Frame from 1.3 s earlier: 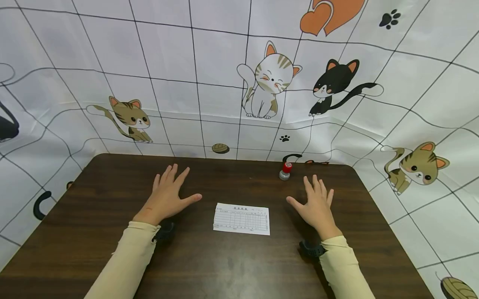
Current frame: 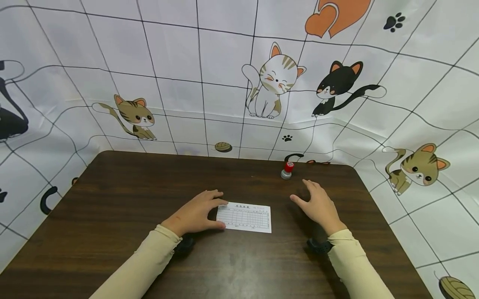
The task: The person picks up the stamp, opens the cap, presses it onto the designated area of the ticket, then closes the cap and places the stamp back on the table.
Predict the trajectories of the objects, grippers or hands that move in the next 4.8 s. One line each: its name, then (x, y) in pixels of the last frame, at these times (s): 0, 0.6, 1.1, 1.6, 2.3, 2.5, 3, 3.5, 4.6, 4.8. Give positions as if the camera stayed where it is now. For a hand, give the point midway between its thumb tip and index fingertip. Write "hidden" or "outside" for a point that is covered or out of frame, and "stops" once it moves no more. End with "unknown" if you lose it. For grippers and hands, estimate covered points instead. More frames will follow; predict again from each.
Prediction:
white paper ticket: (244, 218) (244, 217) (244, 212) (245, 207) (243, 201) stops
left hand: (224, 214) (227, 215) (227, 212) (228, 207) (226, 201) stops

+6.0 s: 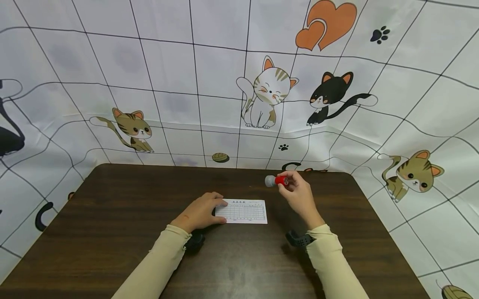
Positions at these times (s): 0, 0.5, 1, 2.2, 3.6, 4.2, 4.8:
red and grey stamp: (279, 180) (274, 183) (271, 184) (253, 194) (248, 198) stops
round translucent stamp cap: (269, 181) (264, 183) (260, 184) (240, 194) (236, 198) stops
left hand: (225, 212) (225, 211) (225, 208) (238, 196) (237, 200) stops
right hand: (276, 180) (272, 182) (268, 183) (252, 194) (245, 200) stops

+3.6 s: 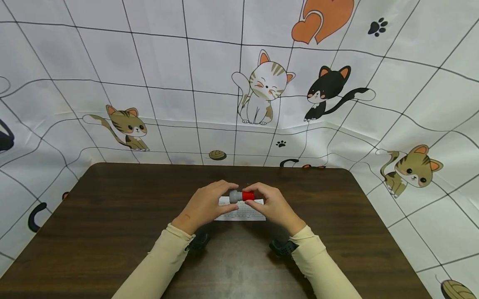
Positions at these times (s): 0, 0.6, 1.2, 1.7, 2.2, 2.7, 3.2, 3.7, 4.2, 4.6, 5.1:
red and grey stamp: (245, 196) (246, 196) (245, 196) (246, 196) (245, 196) (245, 196) (245, 196) (244, 196) (245, 195) (248, 190) (254, 185)
round translucent stamp cap: (233, 196) (232, 197) (231, 197) (232, 197) (231, 196) (232, 196) (231, 196) (231, 196) (231, 195) (226, 191) (222, 188)
left hand: (234, 198) (233, 198) (232, 198) (232, 198) (232, 197) (232, 197) (231, 197) (231, 197) (231, 196) (227, 190) (224, 187)
right hand: (242, 197) (242, 198) (241, 198) (241, 198) (241, 199) (241, 198) (241, 198) (241, 198) (243, 196) (246, 192) (252, 187)

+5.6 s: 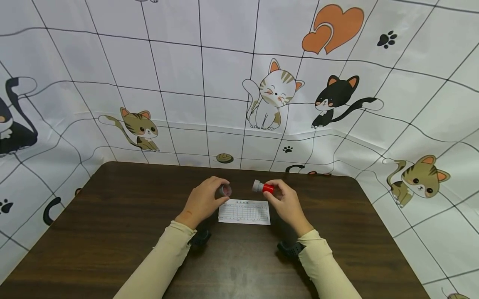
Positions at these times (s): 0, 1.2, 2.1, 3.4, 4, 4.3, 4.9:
red and grey stamp: (264, 188) (267, 188) (270, 189) (277, 195) stops
round translucent stamp cap: (225, 190) (204, 187) stops
left hand: (226, 191) (204, 186) (207, 181) (225, 209) stops
right hand: (262, 189) (265, 190) (268, 190) (275, 194) (273, 194) stops

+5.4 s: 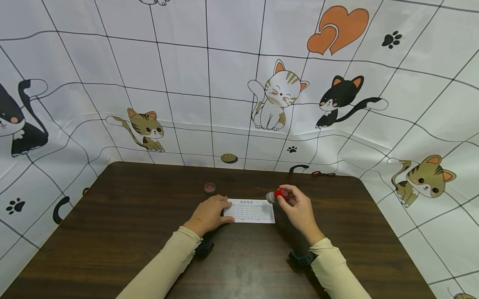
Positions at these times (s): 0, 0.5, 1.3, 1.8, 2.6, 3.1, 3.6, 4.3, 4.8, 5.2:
red and grey stamp: (276, 195) (269, 197) (266, 201) (265, 204) stops
right hand: (275, 192) (268, 194) (261, 200) (260, 203) (261, 207) stops

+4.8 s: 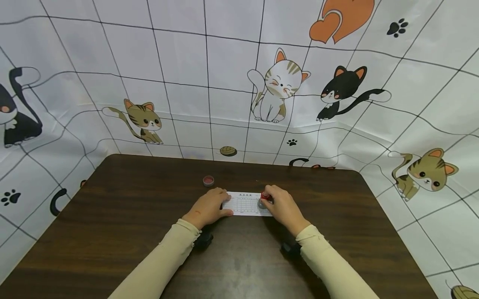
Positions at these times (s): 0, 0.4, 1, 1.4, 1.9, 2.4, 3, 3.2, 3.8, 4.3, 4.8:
red and grey stamp: (264, 200) (264, 199) (264, 200) (264, 200) (264, 200) (264, 200) (264, 201) (266, 198) (283, 174) stops
right hand: (259, 200) (260, 200) (259, 201) (259, 201) (259, 201) (259, 201) (259, 200) (263, 195) (284, 171) (289, 173) (286, 175)

